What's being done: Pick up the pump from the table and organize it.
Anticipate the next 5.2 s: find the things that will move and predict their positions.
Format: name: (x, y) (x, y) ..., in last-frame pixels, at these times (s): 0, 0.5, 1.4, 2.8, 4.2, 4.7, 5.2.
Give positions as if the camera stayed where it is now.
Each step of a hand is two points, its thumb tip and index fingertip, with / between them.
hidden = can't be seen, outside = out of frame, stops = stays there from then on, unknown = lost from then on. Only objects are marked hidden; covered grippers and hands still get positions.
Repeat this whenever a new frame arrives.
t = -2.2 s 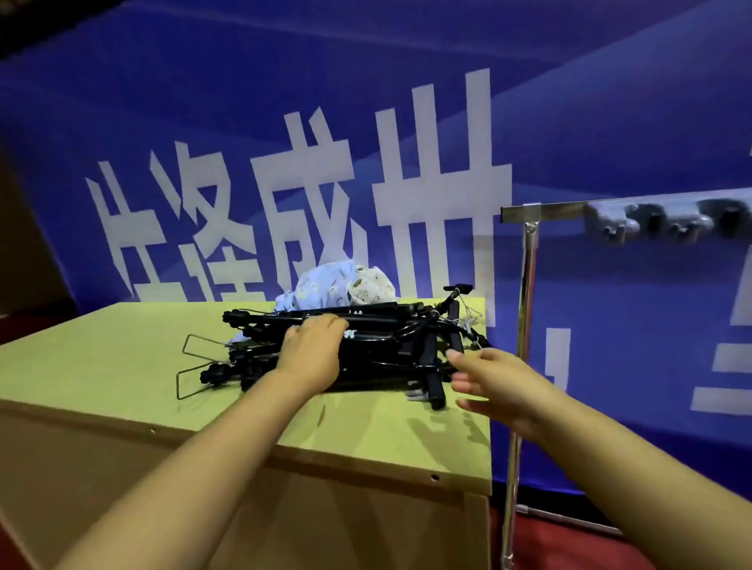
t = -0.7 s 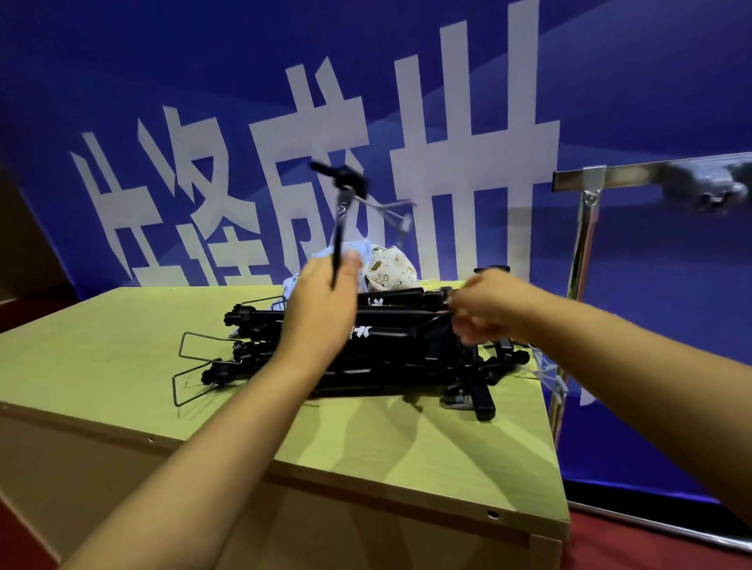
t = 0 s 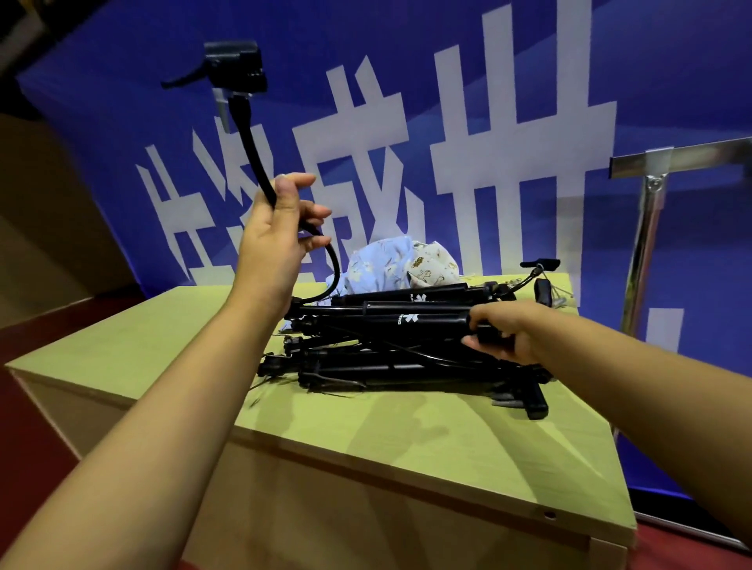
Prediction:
black hand pump with hose: (394, 321) (388, 313) (395, 345) (408, 286) (733, 263) outside outside
left hand: (280, 178)/(312, 178) (280, 211)/(314, 230) (443, 240)/(423, 251) (300, 294)/(317, 306) outside outside outside
right hand: (467, 331)/(475, 330) (458, 326)/(465, 327) (463, 344)/(494, 345) (533, 289)/(519, 303) outside unknown

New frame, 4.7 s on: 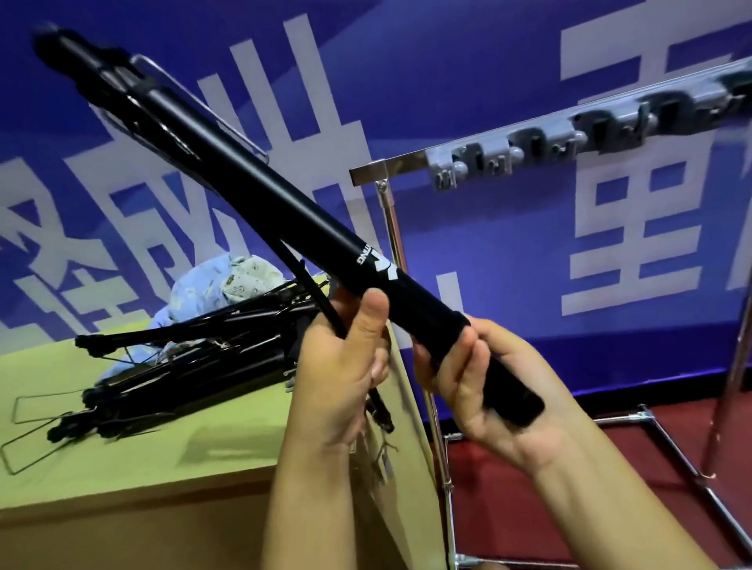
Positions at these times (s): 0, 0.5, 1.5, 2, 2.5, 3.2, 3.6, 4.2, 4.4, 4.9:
black hand pump with hose: (308, 229) (287, 227) (436, 215) (424, 217) (390, 226) (383, 171) (332, 216) (384, 331) (475, 345) (525, 384)
left hand: (392, 282)/(383, 302) (346, 257)/(383, 259) (474, 325)/(486, 271) (478, 350)/(400, 248) (496, 348)/(475, 279) (337, 320)/(316, 275) (300, 354)/(275, 243) (332, 204)/(33, 69) (390, 208)/(292, 88) (478, 228)/(487, 205)

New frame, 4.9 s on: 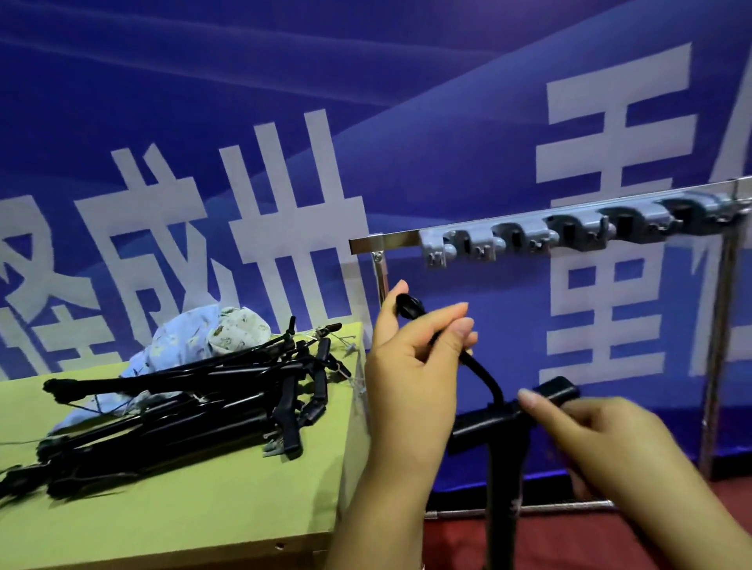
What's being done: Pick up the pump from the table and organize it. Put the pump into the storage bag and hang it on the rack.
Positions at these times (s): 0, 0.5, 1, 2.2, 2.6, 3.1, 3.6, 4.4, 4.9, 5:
black hand pump with hose: (508, 470) (507, 517) (504, 537) (422, 387) (403, 402) (396, 399) (398, 401) (403, 419) (449, 557) outside
left hand: (468, 320)/(477, 302) (469, 354)/(448, 314) (483, 393)/(466, 350) (316, 331)/(311, 342) (314, 342)/(306, 348) (310, 335)/(306, 335) (305, 340)/(304, 340) (331, 282)/(339, 283) (397, 428)/(404, 403) (400, 440)/(411, 419)
right hand: (517, 390)/(572, 465) (486, 330)/(447, 382) (488, 322)/(466, 338) (399, 333)/(396, 350) (381, 338)/(375, 351) (373, 333)/(369, 344) (375, 335)/(369, 344) (376, 340)/(369, 347) (410, 398)/(399, 388) (407, 405)/(396, 394)

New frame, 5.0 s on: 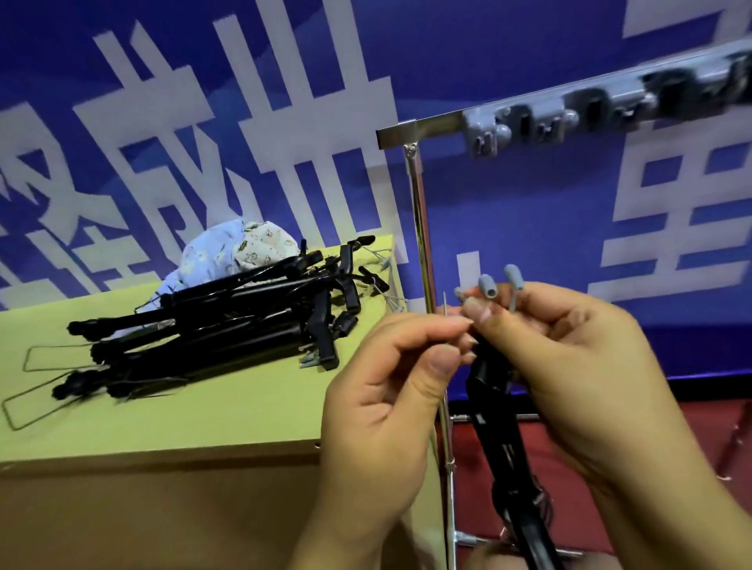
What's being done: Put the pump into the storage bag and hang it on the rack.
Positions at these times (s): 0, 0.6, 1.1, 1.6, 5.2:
black hand pump with hose: (517, 494) (502, 526) (497, 524) (500, 534) hidden
small metal inflation needle: (445, 307) (433, 334) (430, 333) (421, 332) hidden
left hand: (456, 344)/(470, 318) (436, 366)/(459, 344) (430, 368)/(453, 352) (442, 366)/(424, 311) unknown
right hand: (460, 305)/(448, 289) (456, 331)/(431, 323) (448, 331)/(424, 320) (433, 332)/(425, 324) unknown

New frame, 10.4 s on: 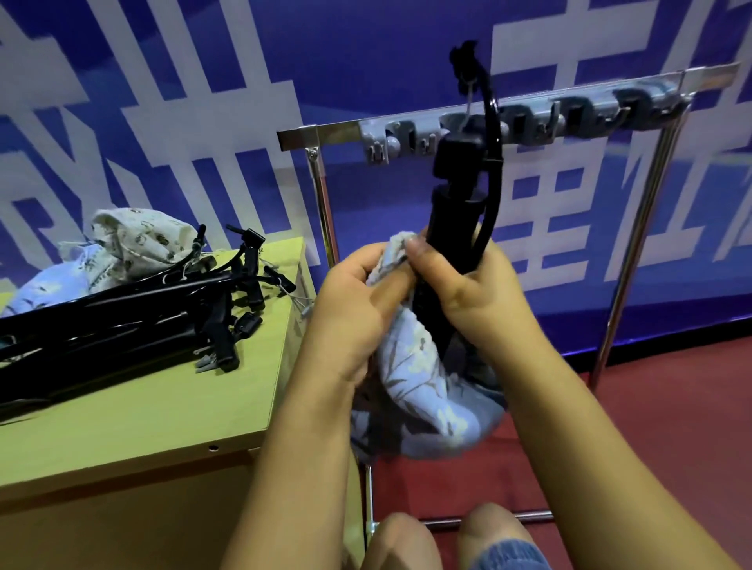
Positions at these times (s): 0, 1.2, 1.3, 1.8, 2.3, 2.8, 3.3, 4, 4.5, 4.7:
black hand pump with hose: (447, 264) (397, 326) (390, 325) (398, 323) (410, 325) (410, 312) (422, 300) (401, 317) (418, 316) (416, 320)
blue floral drawstring bag: (423, 376) (411, 394) (414, 397) (383, 385) (389, 394) (399, 413) (405, 382) (429, 388) (431, 397) (417, 406)
left hand: (420, 261)/(424, 253) (390, 260)/(376, 269) (367, 281)/(356, 273) (340, 255)/(368, 282) (325, 268)/(346, 262) (327, 272)/(330, 282) (298, 281)/(301, 278) (261, 284)/(254, 296) (236, 325)/(225, 325) (243, 294)/(235, 290)
right hand: (403, 240)/(414, 250) (428, 330)/(403, 283) (440, 327)/(407, 288) (434, 338)/(448, 338) (444, 310)/(436, 311) (451, 293)/(450, 307) (490, 249)/(483, 263) (579, 226)/(560, 246) (617, 272)/(624, 254) (595, 226)/(595, 216)

